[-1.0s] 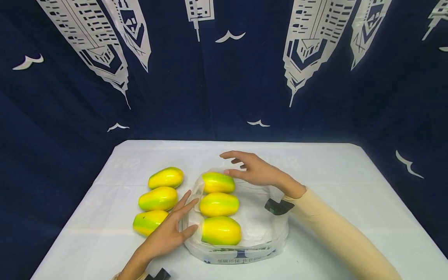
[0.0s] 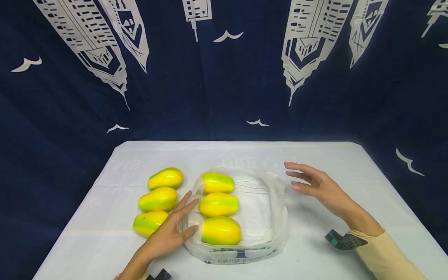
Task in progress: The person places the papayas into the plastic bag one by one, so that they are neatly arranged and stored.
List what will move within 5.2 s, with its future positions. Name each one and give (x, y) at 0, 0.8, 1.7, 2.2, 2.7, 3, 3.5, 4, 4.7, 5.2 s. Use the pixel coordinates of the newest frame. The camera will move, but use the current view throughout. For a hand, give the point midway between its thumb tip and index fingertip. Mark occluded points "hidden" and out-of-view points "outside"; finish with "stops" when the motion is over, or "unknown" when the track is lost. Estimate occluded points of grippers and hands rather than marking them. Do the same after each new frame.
yellow-green papaya: (167, 179) (167, 179) (167, 179) (167, 179) (167, 179) (167, 179) (167, 178) (166, 177) (177, 167) (206, 174)
right hand: (293, 176) (286, 192) stops

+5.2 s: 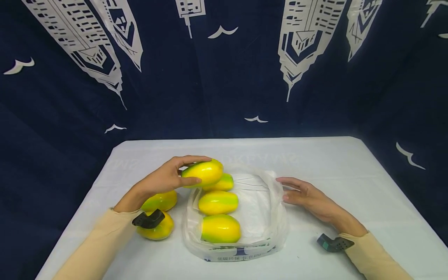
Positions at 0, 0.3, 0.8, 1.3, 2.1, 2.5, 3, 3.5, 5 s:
yellow-green papaya: (202, 173) (227, 192) (250, 209) (256, 217) (264, 225) (263, 225) (262, 224) stops
left hand: (211, 172) (237, 190) (262, 208) (269, 216) (276, 223) (274, 221) (273, 221) (270, 216) (178, 175)

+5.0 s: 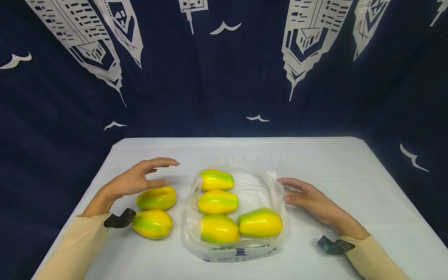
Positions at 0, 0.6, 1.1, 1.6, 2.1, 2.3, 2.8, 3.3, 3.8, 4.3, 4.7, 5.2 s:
yellow-green papaya: (157, 198) (157, 198) (157, 198) (157, 198) (157, 198) (158, 199) (159, 192) (166, 181) (181, 172) (211, 176) (235, 181) (254, 191)
left hand: (179, 174) (162, 190) (161, 191) (162, 193) (162, 193) (162, 193) (164, 186) (170, 176) (186, 168) (218, 173) (243, 178) (264, 188)

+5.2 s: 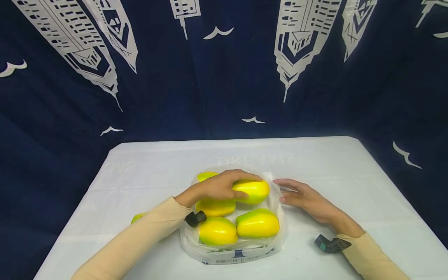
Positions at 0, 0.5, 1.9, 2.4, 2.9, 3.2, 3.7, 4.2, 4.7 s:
yellow-green papaya: (250, 191) (254, 197) (253, 201) stops
left hand: (259, 188) (265, 195) (259, 197) (249, 190) (223, 183) (200, 182) (164, 199) (152, 209) (152, 218)

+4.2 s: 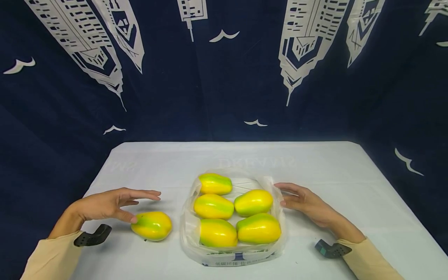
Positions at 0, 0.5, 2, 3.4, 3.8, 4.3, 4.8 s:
yellow-green papaya: (152, 226) (152, 226) (156, 214) (195, 174) (217, 174) (235, 176) (250, 179)
left hand: (154, 209) (154, 218) (159, 208) (198, 169) (221, 169) (244, 172) (258, 175)

